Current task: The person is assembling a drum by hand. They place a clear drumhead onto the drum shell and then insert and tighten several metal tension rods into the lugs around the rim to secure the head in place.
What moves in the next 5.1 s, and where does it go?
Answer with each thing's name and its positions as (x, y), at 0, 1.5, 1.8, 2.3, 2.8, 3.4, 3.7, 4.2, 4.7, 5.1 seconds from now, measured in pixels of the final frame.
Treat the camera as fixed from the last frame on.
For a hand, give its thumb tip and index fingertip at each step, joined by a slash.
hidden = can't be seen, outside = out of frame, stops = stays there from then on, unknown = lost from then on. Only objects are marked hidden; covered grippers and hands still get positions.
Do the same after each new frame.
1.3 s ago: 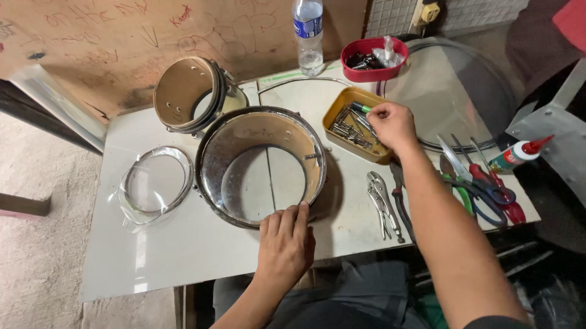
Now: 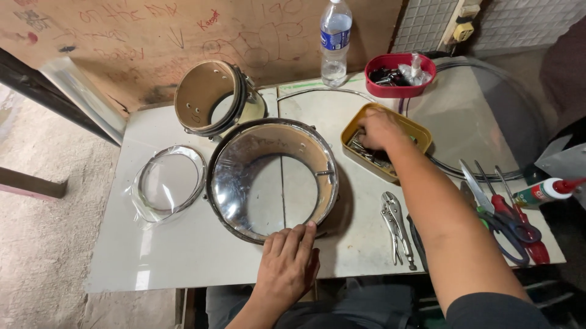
metal tension rod: hidden hidden hidden (380, 166) (360, 260) (358, 255) (352, 259) (348, 253) (359, 198) (346, 191)
small metal washer: hidden hidden hidden hidden (353, 266) (344, 267) (346, 267) (347, 254) hidden hidden
left hand: (313, 248)/(313, 224) (310, 249)/(310, 223) (311, 251)/(310, 223) (324, 266)/(325, 243) (361, 270)/(362, 254) (347, 273)/(342, 261) (350, 271)/(343, 261) (354, 262)/(346, 250) (199, 171)/(177, 163) (209, 171)/(208, 168)
right hand: (359, 139)/(359, 129) (321, 141)/(327, 139) (324, 140)/(329, 140) (377, 166)/(387, 168) (367, 256)/(359, 257) (360, 249)/(346, 243) (352, 254)/(341, 252) (354, 252)/(340, 243) (369, 203)/(366, 188) (350, 195)/(354, 183)

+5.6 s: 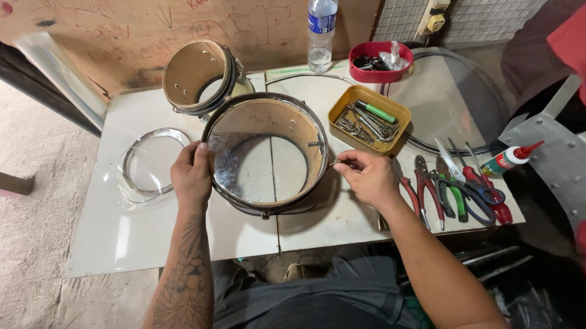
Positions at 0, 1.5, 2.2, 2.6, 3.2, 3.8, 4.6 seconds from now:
metal tension rod: (333, 164) (330, 165) (330, 165) (329, 167) (333, 170) (343, 178) (359, 175)
right hand: (339, 167)/(340, 155) (333, 176)/(337, 143) (334, 177)/(334, 146) (332, 179)/(334, 150) (336, 181)/(342, 154) (338, 172)/(338, 171) (353, 171)/(353, 172)

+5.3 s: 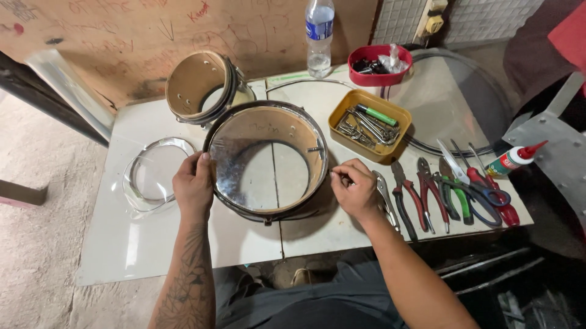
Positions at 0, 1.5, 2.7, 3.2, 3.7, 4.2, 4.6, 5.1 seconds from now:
right hand: (333, 173)/(333, 171) (331, 178)/(329, 171) (332, 185)/(329, 173) (332, 173)/(331, 166) (334, 161)/(334, 158) (371, 132)/(369, 129) (359, 133)/(359, 129) (358, 121)/(353, 119)

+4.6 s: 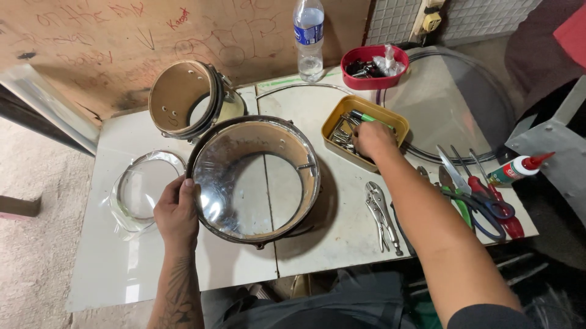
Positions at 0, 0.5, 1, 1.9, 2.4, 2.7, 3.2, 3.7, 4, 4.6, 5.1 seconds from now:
long metal tension rod: hidden hidden hidden (357, 160) (332, 185) (339, 179) (394, 145) hidden hidden hidden hidden
left hand: (189, 179)/(186, 177) (187, 179)/(186, 178) (188, 180)/(185, 177) (190, 178)/(187, 177) (188, 177)/(187, 177) (190, 178)/(187, 176) (192, 178)/(188, 177) (189, 178)/(186, 178) (188, 178)/(186, 178) (190, 179)/(189, 178) (319, 239)/(314, 221)
right hand: (355, 140)/(355, 136) (353, 128)/(348, 126) (346, 118)/(342, 115) (365, 159)/(368, 147) (334, 186)/(340, 176) (346, 179)/(348, 171) (397, 152)/(396, 146) (371, 144)/(370, 146) (366, 149)/(370, 149) (372, 141)/(376, 136) (329, 210)/(328, 206)

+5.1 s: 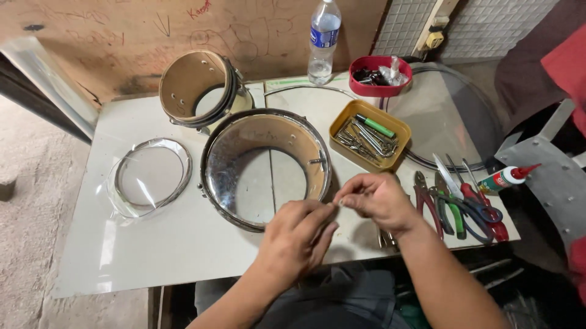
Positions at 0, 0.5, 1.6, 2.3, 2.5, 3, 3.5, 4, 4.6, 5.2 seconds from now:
long metal tension rod: hidden (349, 207) (343, 230) (336, 180) (334, 180) (333, 180) (327, 182) stops
small metal washer: (341, 203) (337, 223) (342, 230) hidden hidden hidden hidden hidden hidden hidden
left hand: (336, 225)/(333, 208) (331, 222)/(332, 220) (350, 241)/(347, 222) (256, 211)/(246, 198) (230, 197)/(218, 184) (202, 160)/(182, 149) (201, 165)/(189, 152) stops
right hand: (341, 202)/(339, 198) (358, 200)/(347, 188) (349, 222)/(335, 227) (337, 180)/(346, 169) (332, 178)/(339, 171) (341, 182)/(338, 174) (330, 191)/(328, 181) (330, 191)/(329, 182) (327, 192)/(329, 182) (327, 191)/(323, 183)

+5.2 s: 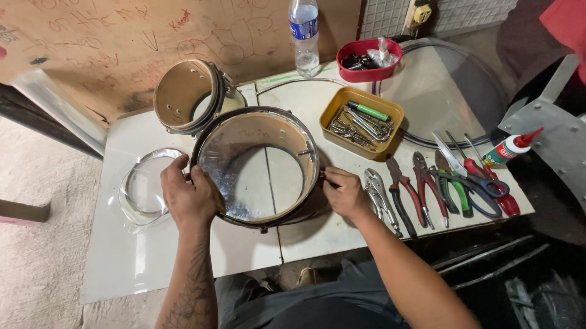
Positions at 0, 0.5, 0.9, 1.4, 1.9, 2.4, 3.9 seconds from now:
left hand: (195, 168)/(185, 158) (196, 168)/(185, 159) (196, 169)/(185, 159) (197, 169)/(187, 160) (196, 169)/(187, 160) (196, 170)/(187, 161) (274, 242)/(254, 209)
right hand: (324, 181)/(318, 174) (324, 183)/(323, 174) (323, 183)/(322, 175) (322, 183)/(317, 173) (322, 180)/(316, 173) (325, 180)/(320, 174) (360, 122)/(355, 122)

